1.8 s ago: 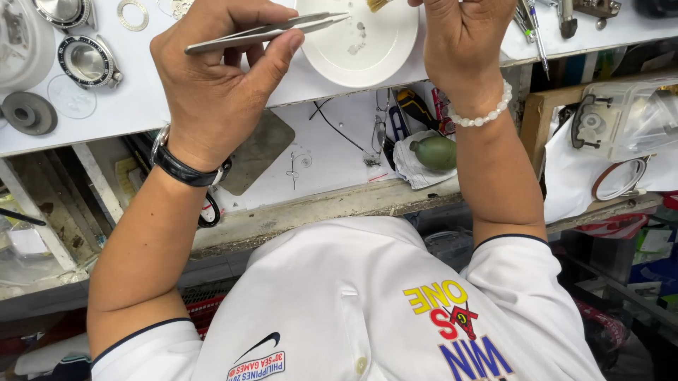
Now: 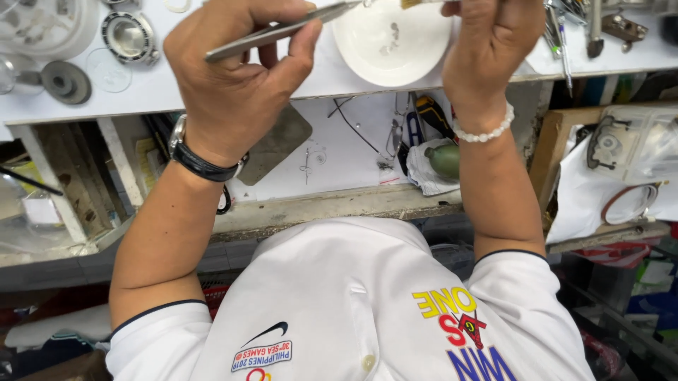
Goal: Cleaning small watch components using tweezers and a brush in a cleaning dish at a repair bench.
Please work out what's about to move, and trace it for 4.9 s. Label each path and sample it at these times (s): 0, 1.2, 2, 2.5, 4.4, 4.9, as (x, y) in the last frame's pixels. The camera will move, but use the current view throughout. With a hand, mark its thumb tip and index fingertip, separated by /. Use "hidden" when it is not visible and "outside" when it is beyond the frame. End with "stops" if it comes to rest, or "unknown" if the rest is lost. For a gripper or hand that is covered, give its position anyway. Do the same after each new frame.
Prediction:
metal tweezers: (281, 31) (308, 32) (304, 68) (306, 58) (300, 52) (303, 52)
green-handled brush: (432, 2) hidden (486, 26) (486, 22) hidden hidden
left hand: (312, 19)/(298, 19) (327, 33)/(311, 12) (329, 59)/(323, 55) (331, 47)/(323, 45) (326, 48)/(313, 34) (328, 46)/(316, 35)

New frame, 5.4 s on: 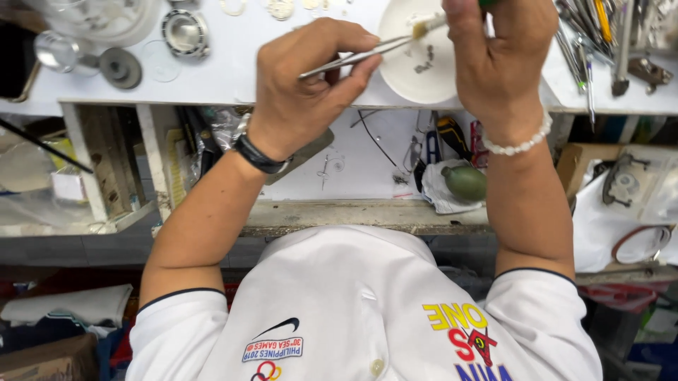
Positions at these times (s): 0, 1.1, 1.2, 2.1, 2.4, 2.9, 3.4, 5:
metal tweezers: (356, 57) (342, 65) (343, 63) (350, 59) (269, 50) (257, 34) (248, 28) (350, 48)
green-handled brush: hidden (500, 5) (500, 4) (539, 29) (564, 27) (570, 26) (572, 27) hidden
left hand: (376, 54)/(370, 47) (358, 62)/(352, 58) (357, 61)/(352, 58) (368, 60)/(360, 48) (292, 43)/(281, 32) (277, 26)/(263, 15) (274, 15)/(260, 6) (366, 45)/(358, 31)

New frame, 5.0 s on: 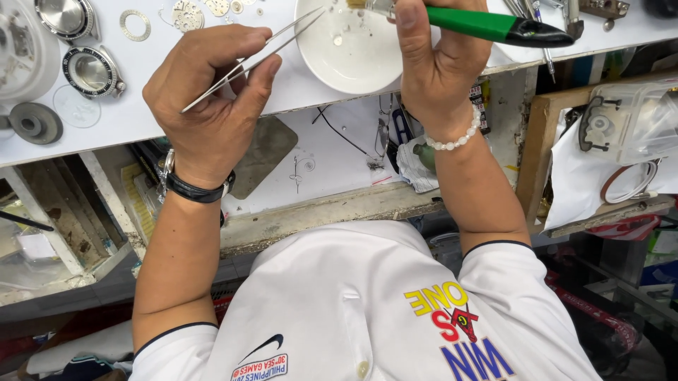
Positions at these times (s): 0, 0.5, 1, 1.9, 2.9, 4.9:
metal tweezers: (254, 60) (251, 58) (271, 68) (273, 66) (294, 81) (302, 105)
green-handled brush: hidden (469, 19) (498, 14) (498, 17) (464, 15) hidden
left hand: (272, 52)/(257, 40) (268, 48)/(248, 38) (290, 63)/(275, 49) (294, 57)/(281, 48) (313, 77)/(306, 74) (302, 100)/(310, 100)

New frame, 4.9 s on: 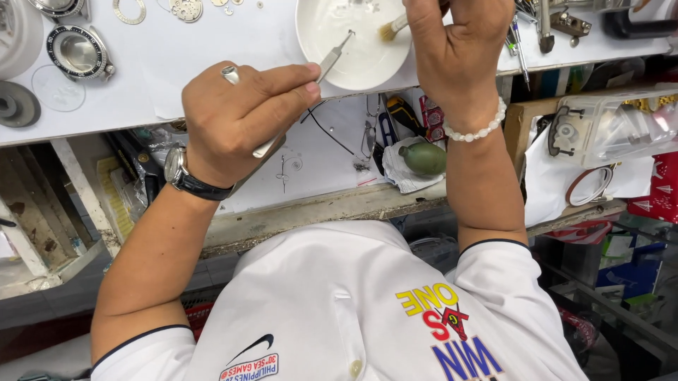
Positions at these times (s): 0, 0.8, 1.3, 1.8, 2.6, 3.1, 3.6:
metal tweezers: (305, 93) (310, 91) (310, 96) (308, 91) (176, 94) (264, 85) (290, 58)
green-handled brush: hidden hidden hidden hidden outside outside (463, 1)
tiny metal watch part: (352, 32) (352, 29) hidden hidden (198, 9) hidden hidden
left hand: (306, 88)/(314, 88) (307, 87)/(317, 87) (312, 81)/(314, 89) (309, 83)/(312, 83) (185, 83)/(178, 88) (277, 78)/(268, 75) (308, 53)/(294, 47)

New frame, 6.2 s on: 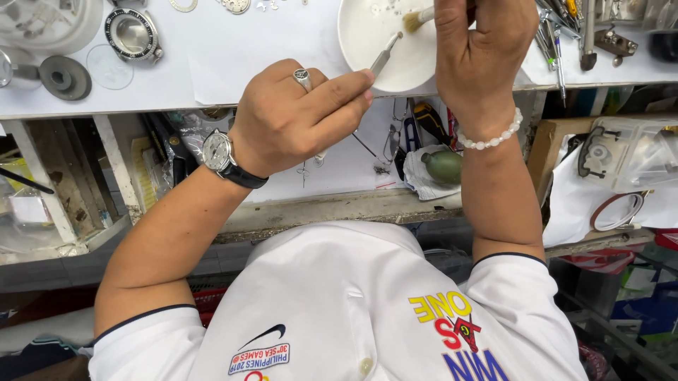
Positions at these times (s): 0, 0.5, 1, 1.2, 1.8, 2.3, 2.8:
metal tweezers: (359, 95) (358, 98) (360, 95) (335, 89) (273, 72) (267, 53) (268, 43)
green-handled brush: (426, 14) (463, 6) outside outside (533, 2) stops
tiny silver watch wheel: (399, 35) (389, 30) (378, 26) (374, 24) outside stops
left hand: (365, 84)/(341, 107) (371, 86)/(350, 102) (365, 84)/(344, 104) (328, 92)/(335, 96) (275, 62)/(279, 69) (262, 35)/(269, 44) (267, 20)/(274, 32)

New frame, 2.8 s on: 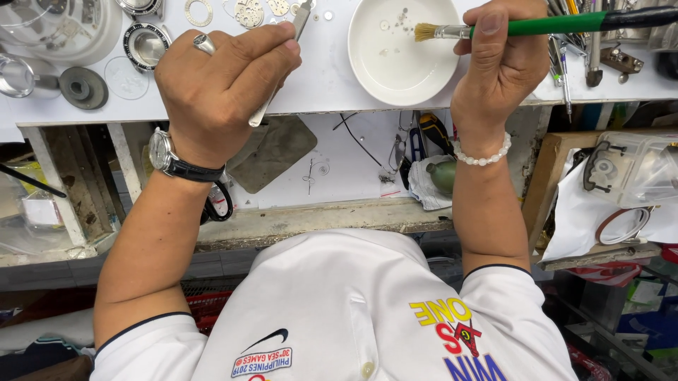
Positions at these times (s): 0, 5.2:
metal tweezers: (283, 59) (350, 40)
green-handled brush: (547, 25) (541, 52)
left hand: (282, 38)/(289, 49) (369, 37)/(352, 41)
right hand: (500, 19)/(474, 20) (497, 46)/(476, 40)

